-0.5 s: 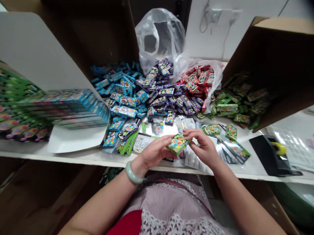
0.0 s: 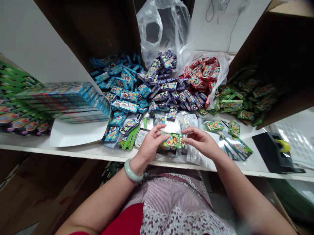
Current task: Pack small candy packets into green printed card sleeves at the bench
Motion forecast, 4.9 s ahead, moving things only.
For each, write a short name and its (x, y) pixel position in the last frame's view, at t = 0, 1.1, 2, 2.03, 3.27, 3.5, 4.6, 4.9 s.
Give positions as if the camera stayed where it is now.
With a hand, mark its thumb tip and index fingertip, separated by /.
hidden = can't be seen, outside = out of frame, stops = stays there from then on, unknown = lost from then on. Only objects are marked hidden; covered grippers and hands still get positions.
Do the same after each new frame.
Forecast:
green and black printed card sleeve: (166, 148) (163, 140) (161, 143) (160, 143) (155, 131) (154, 130) (157, 136) (160, 140)
green candy packet: (173, 140) (188, 134) hidden hidden hidden hidden hidden hidden
red candy packet: hidden hidden hidden hidden (209, 89) (201, 95) (181, 132) (181, 134)
left hand: (170, 135)/(167, 126) (161, 154)/(165, 128) (161, 156)/(162, 129) (161, 155)/(161, 129) (152, 139)/(152, 120) (152, 139)/(151, 119) (155, 148)/(158, 124) (155, 153)/(159, 129)
right hand: (184, 140)/(182, 134) (188, 145)/(193, 121) (177, 152)/(176, 131) (176, 150)/(175, 133) (209, 90)/(209, 90) (205, 95)/(203, 94) (184, 144)/(172, 123) (183, 144)/(171, 126)

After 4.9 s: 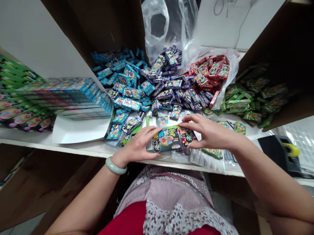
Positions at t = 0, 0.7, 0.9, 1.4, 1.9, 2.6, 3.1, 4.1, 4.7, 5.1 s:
green and black printed card sleeve: (163, 140) (162, 140) (162, 138) (160, 138) (161, 136) (163, 138) (156, 136) (156, 133) (157, 135) (158, 140)
red candy packet: (186, 136) (183, 135) (181, 131) (179, 131) (178, 123) (178, 135) hidden hidden hidden hidden
purple candy packet: hidden hidden hidden hidden hidden hidden hidden (184, 124) (181, 126) (174, 136)
left hand: (158, 153)/(163, 130) (160, 154)/(162, 129) (159, 152)/(159, 127) (156, 153)/(159, 129) (159, 152)/(158, 127) (160, 154)/(160, 128) (154, 146)/(154, 124) (154, 147)/(153, 124) (153, 150)/(153, 126) (156, 156)/(156, 130)
right hand: (188, 146)/(176, 127) (184, 152)/(178, 124) (182, 138)/(180, 128) (186, 140)/(180, 132) (185, 134)/(183, 127) (181, 150)/(176, 125) (189, 118)/(187, 108) (186, 117)/(185, 113) (183, 136)/(178, 117) (176, 153)/(171, 125)

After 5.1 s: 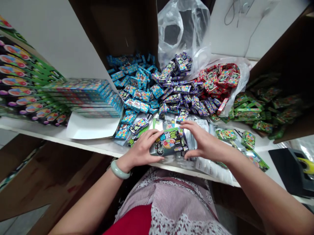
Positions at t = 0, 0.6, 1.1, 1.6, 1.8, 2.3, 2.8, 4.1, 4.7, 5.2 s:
green and black printed card sleeve: (166, 143) (146, 142) (126, 141) (149, 139) (157, 141) (162, 144) (160, 142) (176, 169) stops
blue candy packet: hidden hidden (145, 108) (181, 126) (179, 136) (183, 140) hidden (179, 144) (175, 146) (176, 146)
left hand: (163, 158)/(165, 132) (145, 159)/(144, 130) (127, 156)/(119, 130) (146, 153)/(146, 128) (152, 155)/(153, 130) (156, 159)/(158, 132) (156, 156)/(156, 130) (174, 141)/(173, 141) (170, 144)/(170, 145) (171, 153)/(173, 140)
right hand: (184, 157)/(181, 129) (167, 120)/(164, 115) (148, 106)/(146, 103) (179, 119)/(178, 110) (174, 127)/(175, 123) (173, 126)/(176, 130) (175, 144)/(172, 135) (183, 145)/(186, 143) (185, 153)/(183, 149) (188, 152)/(188, 153)

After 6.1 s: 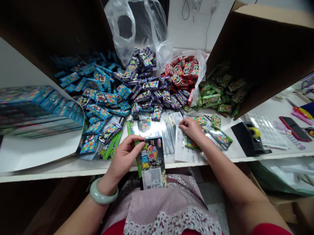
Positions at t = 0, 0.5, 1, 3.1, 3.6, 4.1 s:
green and black printed card sleeve: (152, 163) (154, 164) (149, 164) outside (2, 135) hidden
stack of filled candy sleeves: (37, 111) (37, 111) (37, 111) (40, 122) (28, 137) (45, 141)
right hand: (181, 126)/(180, 125) (173, 125)/(175, 128) (147, 139)/(154, 141) (7, 96)/(39, 110) (31, 145)/(42, 112) (57, 159)/(49, 128)

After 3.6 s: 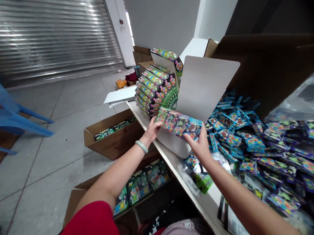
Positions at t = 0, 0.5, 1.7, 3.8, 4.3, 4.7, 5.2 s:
stack of filled candy sleeves: (179, 127) (179, 132) stops
display box with white lid: (197, 108) (197, 108) (191, 112) (191, 106) stops
left hand: (162, 122)/(161, 117) (161, 136)/(162, 119) (160, 124)/(157, 129) (179, 129)/(178, 125) stops
right hand: (184, 137)/(200, 123) (180, 150)/(199, 135) (188, 154)/(184, 148) unknown

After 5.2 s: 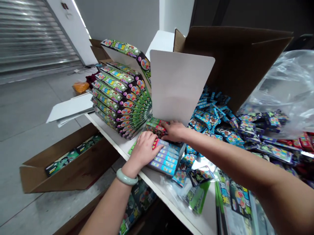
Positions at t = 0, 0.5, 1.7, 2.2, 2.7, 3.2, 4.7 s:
bunch of flat green card sleeves: (198, 196) (198, 196) (206, 191) (201, 188) (198, 187) (247, 233) hidden
flat printed card sleeve: (239, 199) (239, 199) (239, 199) (239, 199) (239, 199) hidden outside
left hand: (162, 145)/(158, 140) (155, 135)/(155, 134) (230, 219)/(230, 201) (206, 208)/(205, 189) (204, 204)/(205, 192) (226, 225)/(223, 206) outside
right hand: (161, 139)/(161, 124) (169, 140)/(168, 129) (228, 195)/(219, 187) (207, 183)/(212, 167) (202, 170)/(206, 165) (242, 203)/(240, 192) outside/(291, 230)

